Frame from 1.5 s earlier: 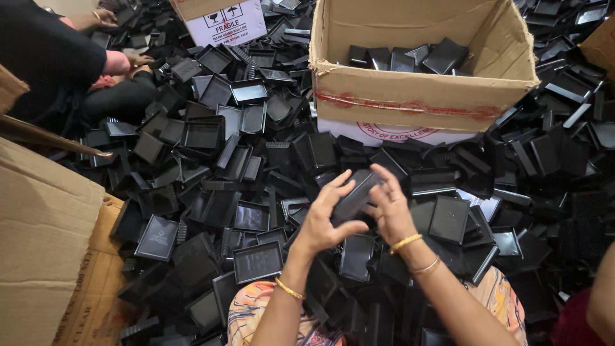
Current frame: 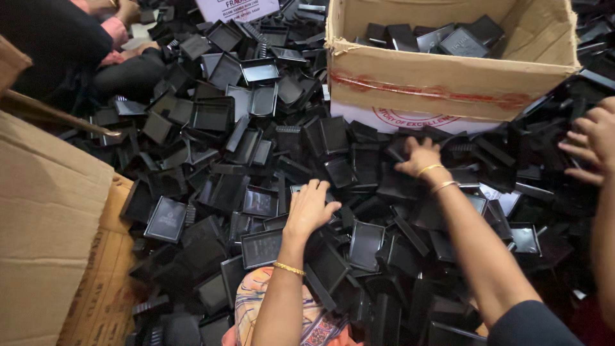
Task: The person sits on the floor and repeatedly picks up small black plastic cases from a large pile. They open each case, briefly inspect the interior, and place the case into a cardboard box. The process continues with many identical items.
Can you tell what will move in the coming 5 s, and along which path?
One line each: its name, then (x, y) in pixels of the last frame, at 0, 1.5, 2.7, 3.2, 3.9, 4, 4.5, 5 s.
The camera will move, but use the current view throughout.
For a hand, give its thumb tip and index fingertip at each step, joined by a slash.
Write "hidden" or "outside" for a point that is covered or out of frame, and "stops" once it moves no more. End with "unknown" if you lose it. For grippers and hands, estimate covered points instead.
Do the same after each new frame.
black plastic case: (307, 195) (443, 20) hidden hidden hidden hidden hidden hidden
black plastic case: hidden hidden (391, 181) (450, 21) hidden hidden hidden hidden
black plastic case half: hidden hidden hidden hidden (263, 157) (269, 160) (294, 171) (363, 189)
black plastic case half: hidden hidden hidden hidden (409, 147) (415, 151) (407, 155) (386, 181)
left hand: (339, 205)/(328, 184) (283, 160)/(270, 138) (384, 219)/(376, 179) (293, 156)/(280, 144) (270, 162)/(261, 149) (276, 164)/(268, 153) (310, 171)/(297, 154) (377, 209)/(361, 166)
right hand: (393, 168)/(406, 144) (430, 161)/(439, 148) (401, 181)/(399, 155) (459, 86)/(478, 64) (408, 165)/(423, 137) (415, 168)/(426, 136) (405, 186)/(394, 177) (385, 202)/(391, 160)

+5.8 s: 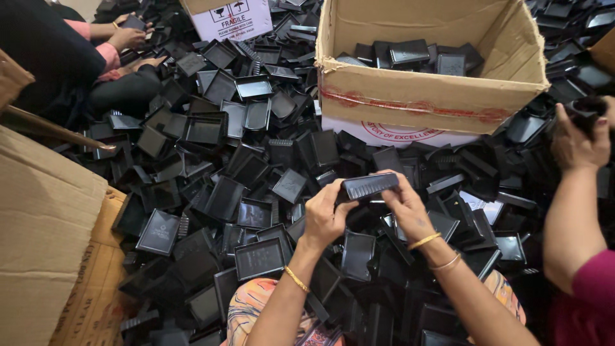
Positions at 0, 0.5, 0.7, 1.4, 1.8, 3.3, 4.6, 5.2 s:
black plastic case half: (369, 186) (358, 202) (361, 205) hidden hidden hidden hidden hidden
black plastic case half: (369, 189) (358, 206) (361, 209) hidden hidden hidden hidden hidden
black plastic case half: (289, 185) (289, 185) (289, 185) (302, 176) (308, 160) (479, 12) hidden hidden
black plastic case half: (387, 161) (387, 161) (387, 161) (387, 163) (388, 163) (482, 11) hidden hidden
black plastic case: hidden hidden hidden hidden hidden hidden (368, 210) (355, 192)
left hand: (354, 198)/(343, 178) (354, 210)/(326, 214) (350, 207)/(331, 210) (308, 190)/(290, 174) (313, 176)/(295, 163) (310, 182)/(301, 169) (320, 198)/(323, 191) (358, 209)/(352, 182)
right hand: (383, 194)/(380, 173) (372, 212)/(370, 201) (376, 211)/(372, 200) (378, 177)/(396, 156) (376, 178)/(395, 157) (423, 94)/(457, 71) (363, 204)/(364, 186) (367, 202)/(375, 162)

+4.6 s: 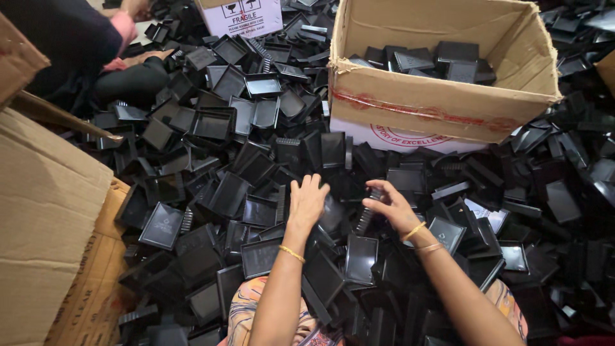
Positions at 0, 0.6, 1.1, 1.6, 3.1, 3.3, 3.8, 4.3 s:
black plastic case: (369, 211) (359, 192) (362, 193) (373, 184) hidden hidden hidden hidden
black plastic case: hidden hidden hidden hidden (363, 193) (376, 198) (381, 196) (379, 187)
left hand: (322, 197)/(325, 191) (362, 210)/(357, 182) (361, 221)/(366, 194) (364, 210)/(360, 182) (361, 213)/(358, 180) (375, 226)/(372, 188) (379, 222)/(373, 186) (373, 207)/(366, 183)
right hand: (365, 205)/(366, 187) (371, 203)/(379, 164) (373, 217)/(385, 162) (383, 193)/(388, 160) (392, 208)/(397, 165) (395, 213)/(396, 176) (390, 213)/(398, 180) (397, 194)/(394, 173)

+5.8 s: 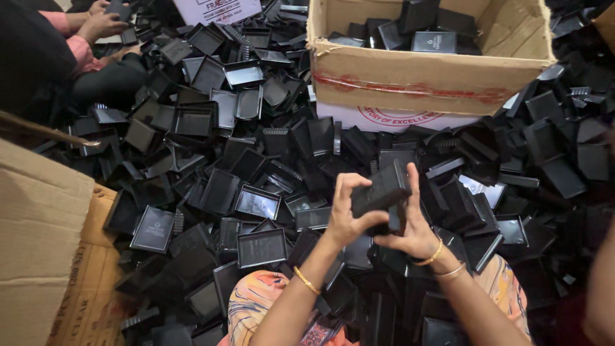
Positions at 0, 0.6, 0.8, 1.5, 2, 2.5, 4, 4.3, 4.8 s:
black plastic case: (381, 192) (389, 195) (343, 170) (353, 183) (380, 211) (385, 190) (443, 24) stops
black plastic case half: hidden hidden hidden hidden hidden hidden hidden (275, 157) (300, 156)
black plastic case half: hidden hidden hidden hidden hidden hidden (391, 161) (394, 160) (376, 157)
left hand: (385, 215)/(363, 179) (401, 214)/(380, 177) (359, 184)/(332, 158) (360, 186)/(338, 172) (356, 227)/(384, 185) (386, 223)/(376, 175) (266, 188)/(258, 173) (268, 168)/(252, 148) (298, 172)/(292, 152)
right hand: (378, 241)/(411, 165) (427, 193)/(406, 172) (367, 223)/(366, 194) (352, 207)/(351, 186) (396, 211)/(380, 197) (387, 214)/(398, 162) (384, 180)/(390, 158) (391, 176)/(402, 151) (377, 173)/(387, 137)

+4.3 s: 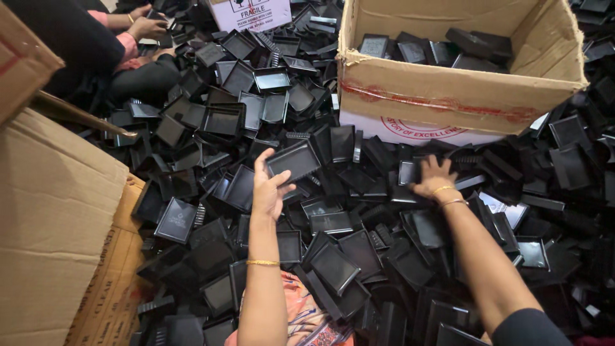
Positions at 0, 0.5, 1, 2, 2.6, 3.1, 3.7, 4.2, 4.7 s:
black plastic case half: (293, 161) (318, 162) (378, 197) (407, 194) (436, 74) (430, 43) stops
black plastic case half: (411, 173) (394, 168) (401, 192) (409, 196) (437, 74) hidden hidden hidden hidden
black plastic case: hidden hidden hidden hidden hidden (415, 220) (407, 231) (426, 214) (417, 221)
left hand: (287, 171)/(273, 150) (316, 177)/(311, 157) (375, 226)/(378, 190) (400, 232)/(390, 189) (314, 177)/(297, 155) (272, 179)/(262, 164) (290, 187)/(272, 170) (335, 214)/(317, 200) (352, 231)/(347, 223)
right hand: (407, 189)/(420, 165) (393, 184)/(407, 149) (406, 215)/(431, 154) (426, 184)/(430, 164) (448, 116)/(482, 87) (410, 230)/(422, 206) (400, 252)/(407, 225) (429, 210)/(434, 183) (413, 221)/(419, 193)

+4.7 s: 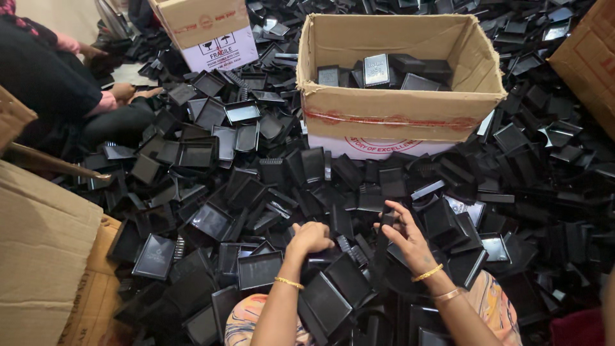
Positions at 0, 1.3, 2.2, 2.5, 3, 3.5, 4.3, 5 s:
black plastic case: (388, 229) (374, 221) (380, 210) (367, 198) (414, 38) hidden hidden hidden
black plastic case: hidden hidden hidden hidden hidden (300, 189) (349, 205) (399, 40)
left hand: (333, 247)/(327, 240) (372, 250)/(371, 205) (362, 229)/(359, 203) (346, 220)/(339, 194) (281, 202)/(283, 183) (303, 193)/(294, 191) (353, 225)/(341, 196) (275, 178)/(268, 167)
right hand: (385, 230)/(387, 203) (385, 234)/(391, 197) (393, 217)/(394, 200) (387, 194)/(391, 179) (337, 183)/(351, 159) (357, 203)/(368, 174) (358, 224)/(360, 177) (393, 104)/(407, 92)

